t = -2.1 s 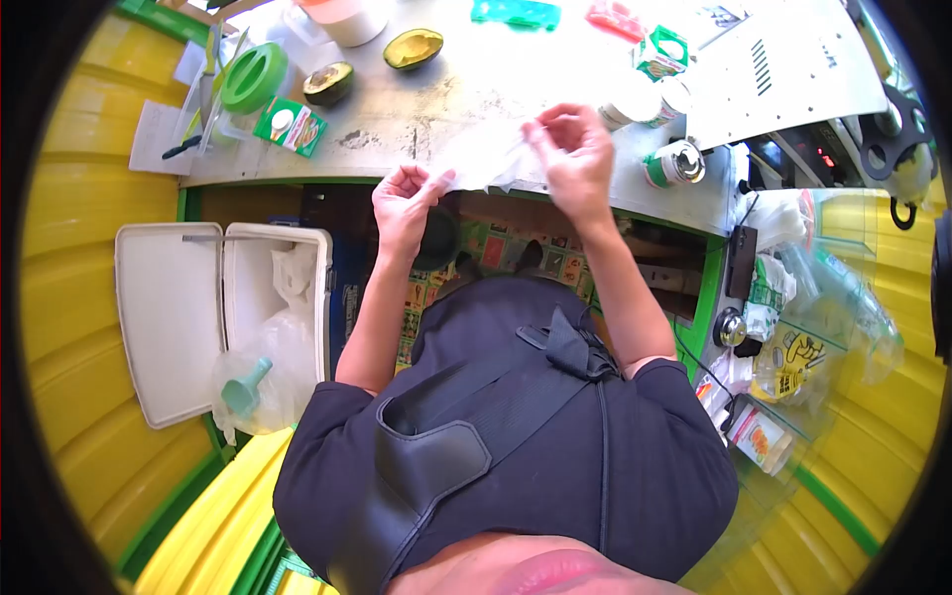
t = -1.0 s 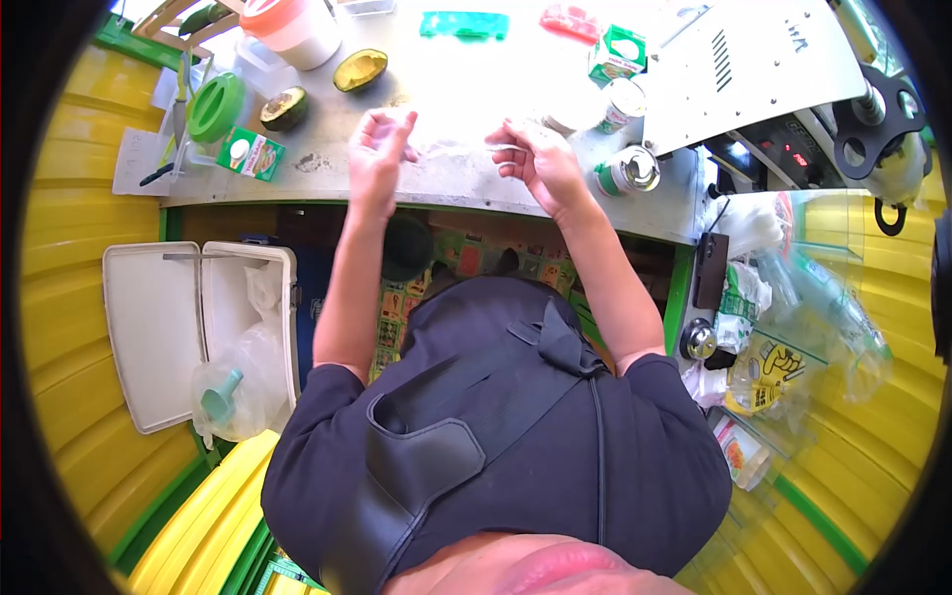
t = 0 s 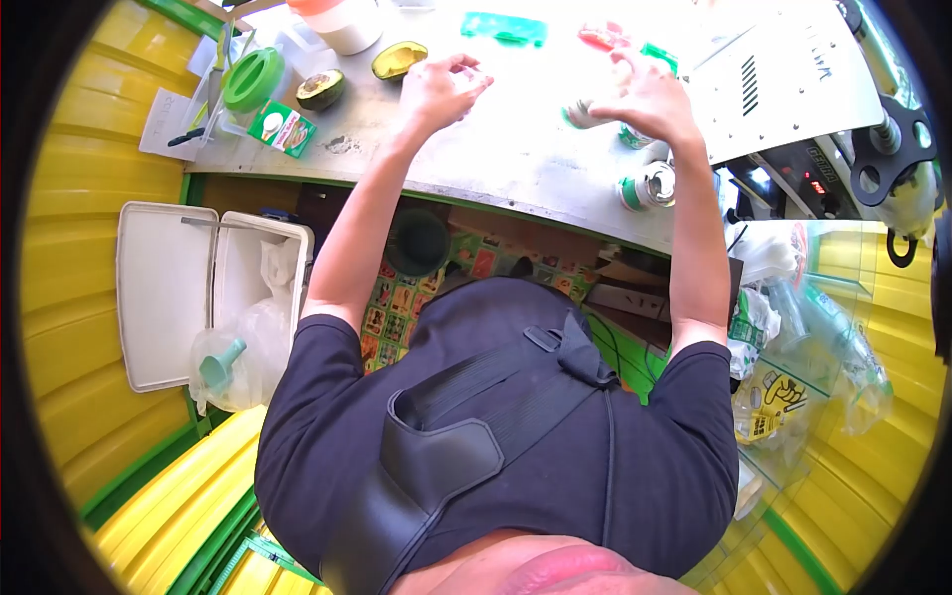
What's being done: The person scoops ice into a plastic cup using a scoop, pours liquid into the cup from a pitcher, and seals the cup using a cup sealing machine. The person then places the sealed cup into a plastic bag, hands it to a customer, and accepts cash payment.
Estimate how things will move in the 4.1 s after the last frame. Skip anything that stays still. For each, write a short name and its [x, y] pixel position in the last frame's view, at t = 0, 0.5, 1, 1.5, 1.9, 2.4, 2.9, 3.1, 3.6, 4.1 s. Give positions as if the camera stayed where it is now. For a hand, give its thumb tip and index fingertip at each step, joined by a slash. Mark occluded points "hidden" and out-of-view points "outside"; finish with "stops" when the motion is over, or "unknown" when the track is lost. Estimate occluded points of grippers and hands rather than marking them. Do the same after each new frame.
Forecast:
clear plastic bag: [483, 107] [508, 138] [511, 134] [504, 112] [507, 122] [513, 111] [516, 121] stops
sealed plastic drink cup: [588, 110] [542, 114] [531, 132] [507, 118] [508, 133] stops
left hand: [493, 79]/[475, 70] [498, 87]/[506, 79] [504, 147]/[483, 87] [536, 138]/[517, 114] [486, 108]/[467, 94] [480, 72]/[468, 74] [476, 68]/[466, 41] outside unknown
right hand: [593, 107]/[612, 56] [546, 109]/[567, 49] [521, 127]/[537, 66] [508, 115]/[536, 91] [548, 112]/[555, 110] [566, 92]/[572, 87] [579, 99]/[585, 84] [740, 97]/[795, 96] unknown

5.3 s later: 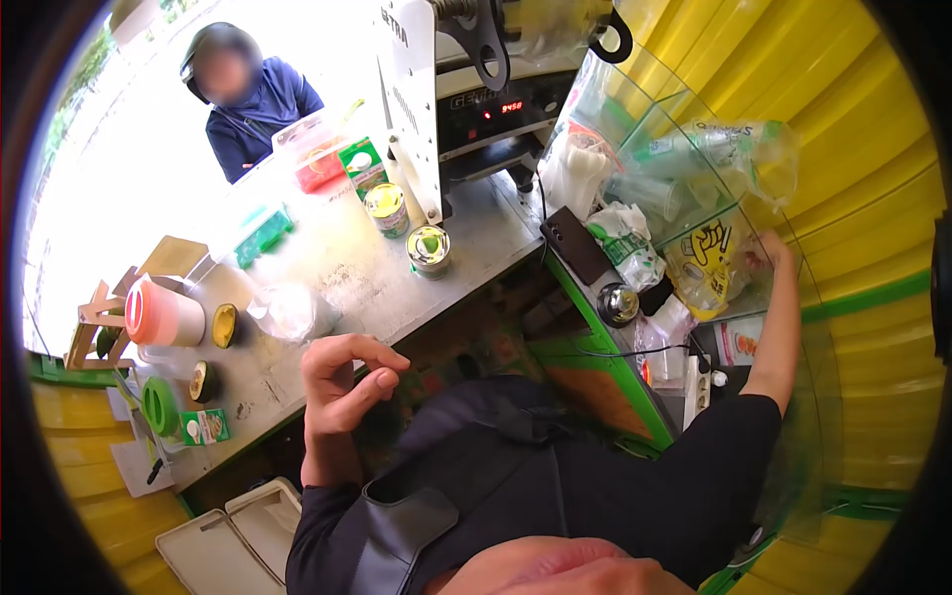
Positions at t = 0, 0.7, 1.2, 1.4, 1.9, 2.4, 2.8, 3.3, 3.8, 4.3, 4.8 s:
wrapped drinking straw: hidden hidden [832, 210] [646, 158] hidden hidden hidden hidden hidden hidden hidden
white plastic spoon: hidden hidden hidden hidden hidden hidden hidden hidden hidden [585, 142] [609, 111]
left hand: [390, 373]/[396, 362] [42, 273]/[84, 112] [240, 293]/[216, 283] [260, 311]/[228, 303] [237, 317]/[228, 304] [222, 330]/[214, 321] [211, 354]/[224, 326] [223, 378]/[233, 353] [234, 377]/[244, 353] [249, 365]/[258, 342] [266, 369]/[242, 323]
right hand: [744, 243]/[744, 251] [779, 233]/[778, 237] [882, 262]/[883, 262] [750, 203]/[757, 178] [247, 298]/[234, 291] [320, 325]/[310, 306] [602, 146]/[599, 138] [601, 146]/[597, 145] [600, 129]/[595, 127] [589, 133]/[581, 128] [637, 99]/[622, 78]

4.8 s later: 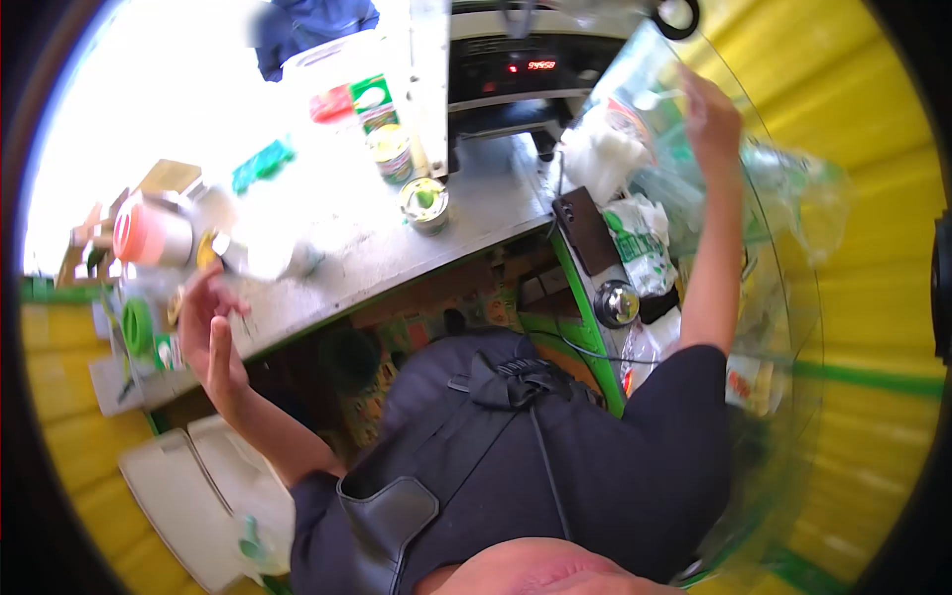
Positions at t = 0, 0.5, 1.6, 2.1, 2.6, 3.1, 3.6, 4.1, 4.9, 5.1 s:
clear plastic bag: [271, 250] [271, 250] [271, 250] [277, 243] [228, 162] [231, 80] [248, 83] [237, 89] [237, 89] hidden
sealed plastic drink cup: [289, 256] [289, 256] [289, 256] [284, 245] [229, 177] [230, 91] [248, 86] [237, 94] [237, 94] hidden
white plastic spoon: [657, 97] [551, 146] hidden hidden hidden hidden hidden hidden hidden hidden
orange-brown banknotes: hidden hidden hidden hidden hidden hidden hidden [228, 146] [222, 183] [251, 251]
left hand: [214, 324]/[201, 267] [87, 364]/[66, 314] [242, 295]/[204, 265] [295, 266]/[273, 235] [238, 243]/[201, 218] [235, 303]/[225, 304] [237, 301]/[231, 302] [239, 301]/[235, 304] [233, 277]/[232, 273] [266, 257]/[266, 247]
right hand: [692, 93]/[680, 65] [675, 162]/[699, 115] [249, 244]/[252, 208] [258, 286]/[267, 219] [210, 174]/[226, 124] [215, 90]/[239, 56] [239, 112]/[251, 85] [230, 116]/[245, 121] [248, 179]/[250, 157] [270, 250]/[267, 230]

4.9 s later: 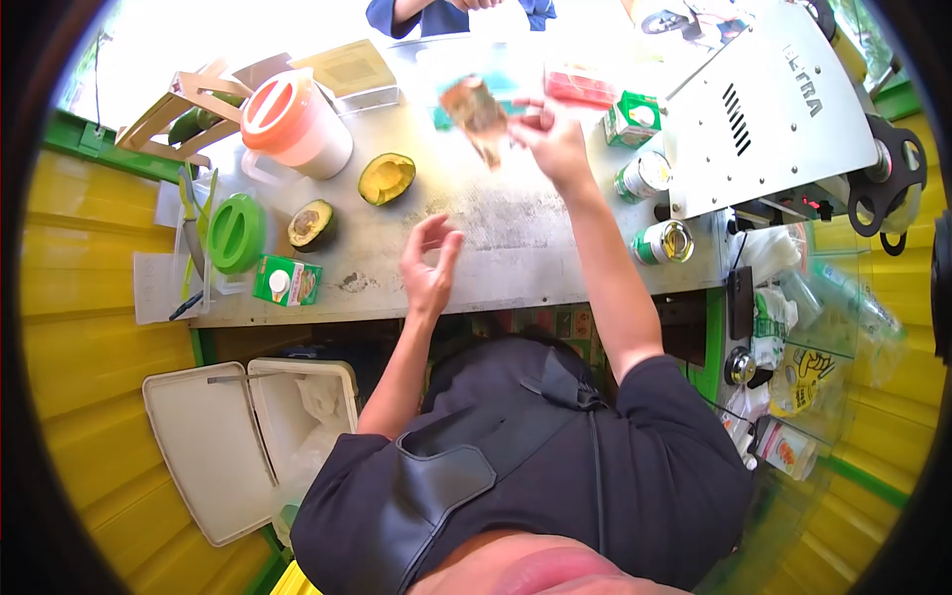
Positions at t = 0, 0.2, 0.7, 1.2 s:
orange-brown banknotes: [478, 116] [509, 218] [670, 404] [627, 537]
left hand: [454, 233]/[448, 226] [521, 230]/[516, 217] [646, 403]/[640, 402] [656, 449]/[649, 442]
right hand: [512, 130]/[518, 105] [538, 227]/[536, 203] [692, 405]/[683, 398] [642, 530]/[636, 533]

